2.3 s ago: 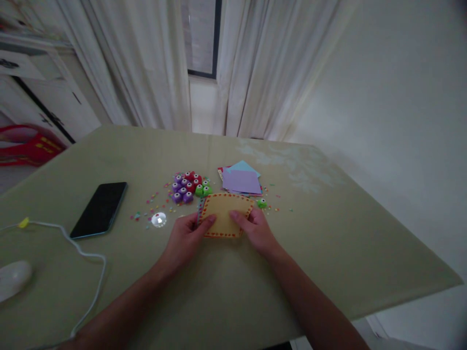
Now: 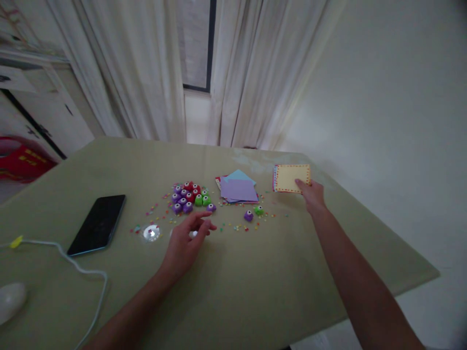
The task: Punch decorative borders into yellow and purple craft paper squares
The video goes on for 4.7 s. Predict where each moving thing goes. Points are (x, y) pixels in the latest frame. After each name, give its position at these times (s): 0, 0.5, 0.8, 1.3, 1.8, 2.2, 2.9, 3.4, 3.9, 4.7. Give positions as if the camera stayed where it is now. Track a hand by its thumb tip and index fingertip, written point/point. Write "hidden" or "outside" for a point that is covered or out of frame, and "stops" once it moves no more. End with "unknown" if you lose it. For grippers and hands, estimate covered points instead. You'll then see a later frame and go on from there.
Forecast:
stack of border-punched paper squares: (292, 178) (289, 191) stops
left hand: (211, 220)/(211, 215) (212, 221)/(213, 217) (213, 230)/(218, 223) (216, 239)/(225, 232) (210, 236)/(218, 230) stops
right hand: (295, 181)/(295, 181) (267, 181)/(270, 176) (217, 194)/(227, 187) (228, 188)/(224, 179) (219, 192)/(225, 188) (228, 186)/(229, 185) (227, 185)/(227, 177) (235, 186)/(228, 181) (233, 186)/(228, 183) (226, 192)/(230, 191)

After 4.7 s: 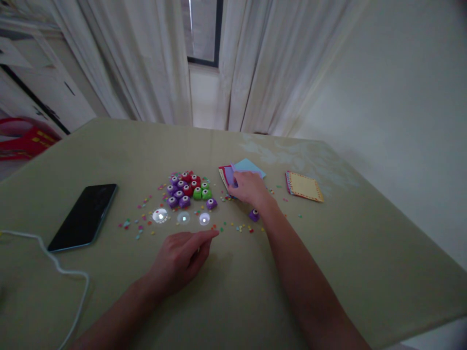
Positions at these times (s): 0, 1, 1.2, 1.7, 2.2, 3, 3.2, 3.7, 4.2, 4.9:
purple paper square: (237, 176) (237, 170) (237, 172) (256, 180) (255, 181) (247, 182) (245, 181) (245, 182) (215, 214) (237, 223)
pink paper square: (225, 177) (232, 176) (230, 183) (222, 190) (215, 186) (215, 186) (215, 186) (215, 186) hidden hidden
left hand: (207, 241)/(218, 234) (205, 239)/(215, 231) (204, 239)/(215, 232) (205, 239)/(215, 231) (205, 240)/(216, 232) (205, 240)/(216, 233) (205, 241)/(217, 234) (205, 239)/(216, 232) (208, 230)/(210, 219) (174, 199)/(169, 197)
right hand: (230, 184)/(235, 183) (239, 179)/(242, 181) (236, 179)/(241, 180) (229, 192)/(229, 191) (225, 198)/(229, 191) (240, 187)/(246, 178) (242, 184)/(248, 177) (251, 182)/(249, 182) (238, 208)/(244, 208) (249, 228)/(256, 234)

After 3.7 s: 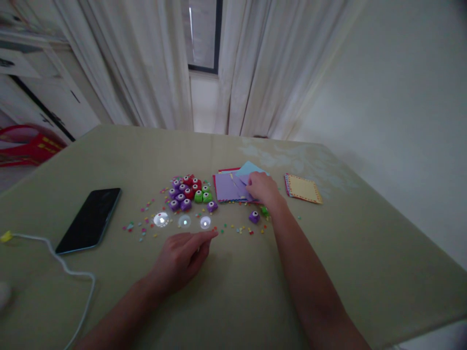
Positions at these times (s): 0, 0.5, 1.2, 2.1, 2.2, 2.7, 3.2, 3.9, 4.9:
purple paper square: (244, 186) (216, 216) (237, 225) (222, 275) (223, 274) (222, 269) (209, 268) (206, 220) (205, 218)
green craft punch: (263, 210) hidden hidden (254, 214) (234, 216) (225, 223) (240, 222) (238, 222) (236, 226)
purple craft punch: (254, 217) hidden hidden (245, 215) (230, 212) (216, 212) stops
left hand: (206, 242)/(217, 234) (209, 232)/(211, 221) (176, 203)/(171, 200) (221, 271)/(229, 252) (222, 273)/(231, 254) (220, 264)/(224, 245) (211, 254)/(211, 241) (205, 219)/(199, 210) (204, 218)/(199, 209)
right hand: (251, 185)/(249, 185) (237, 210)/(244, 210) (248, 230)/(255, 237) (245, 216)/(245, 208) (240, 217)/(238, 207) (228, 228)/(217, 218) (239, 226)/(237, 214) (238, 228)/(240, 219) (236, 232)/(236, 224)

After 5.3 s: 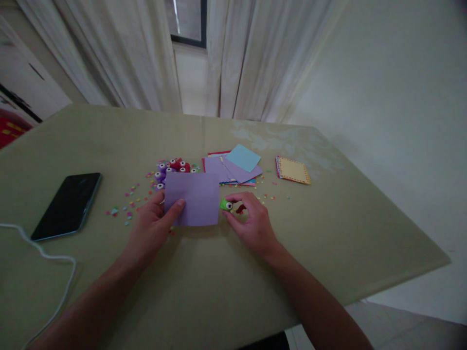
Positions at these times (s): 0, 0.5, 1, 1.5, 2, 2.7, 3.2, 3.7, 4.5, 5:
purple paper square: (192, 198) (192, 199) (191, 198) (196, 206) (199, 213) (204, 218) (207, 221) (200, 222) stops
green craft punch: (226, 205) (224, 208) (223, 211) (217, 221) (217, 223) (220, 237) (223, 240) (218, 239) stops
left hand: (190, 198)/(185, 191) (190, 198)/(185, 191) (189, 197)/(185, 191) (193, 206)/(186, 192) (203, 231)/(206, 210) (209, 238)/(213, 215) (211, 241)/(217, 218) (208, 241)/(210, 214) (207, 240)/(207, 211) (206, 240)/(207, 211)
right hand: (225, 210)/(225, 203) (224, 212)/(223, 204) (221, 215)/(220, 208) (215, 227)/(212, 218) (217, 228)/(212, 220) (222, 239)/(216, 234) (225, 243)/(219, 239) (221, 242)/(213, 237) (218, 240)/(212, 234) (217, 239)/(211, 233)

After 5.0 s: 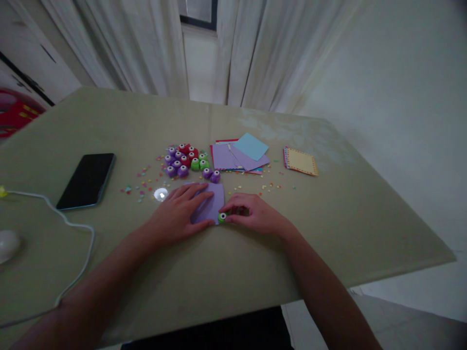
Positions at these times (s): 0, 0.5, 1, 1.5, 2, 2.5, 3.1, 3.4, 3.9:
left hand: (213, 221)/(214, 195) (213, 221)/(214, 194) (212, 221)/(215, 194) (212, 222)/(216, 195) (212, 222)/(216, 195) (212, 221)/(214, 194) (212, 221)/(213, 193) (215, 220)/(216, 194) (225, 220)/(222, 219)
right hand: (223, 220)/(219, 215) (224, 220)/(218, 216) (224, 221)/(218, 216) (224, 221)/(218, 216) (224, 221)/(218, 216) (224, 221)/(218, 216) (223, 221)/(220, 213) (224, 218)/(223, 212) (231, 223)/(228, 227)

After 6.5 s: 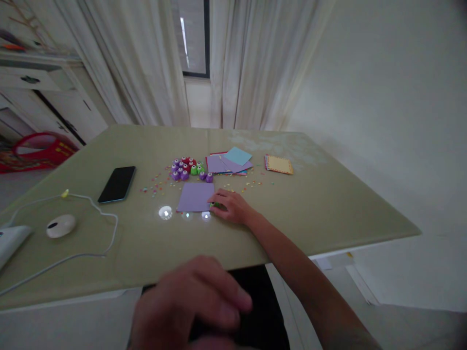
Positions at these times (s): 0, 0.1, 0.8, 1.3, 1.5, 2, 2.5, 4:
green craft punch: (217, 205) (218, 204) (252, 182) stops
purple craft punch: (209, 178) (209, 178) (209, 178) (220, 180) (226, 189) (219, 195) (219, 192) (214, 196)
right hand: (211, 209)/(207, 204) (215, 206)/(210, 202) (245, 178)/(244, 173) (219, 181)/(216, 178) (227, 190)/(222, 186) (221, 199)/(215, 193) (219, 198)/(215, 191) (215, 200)/(211, 193)

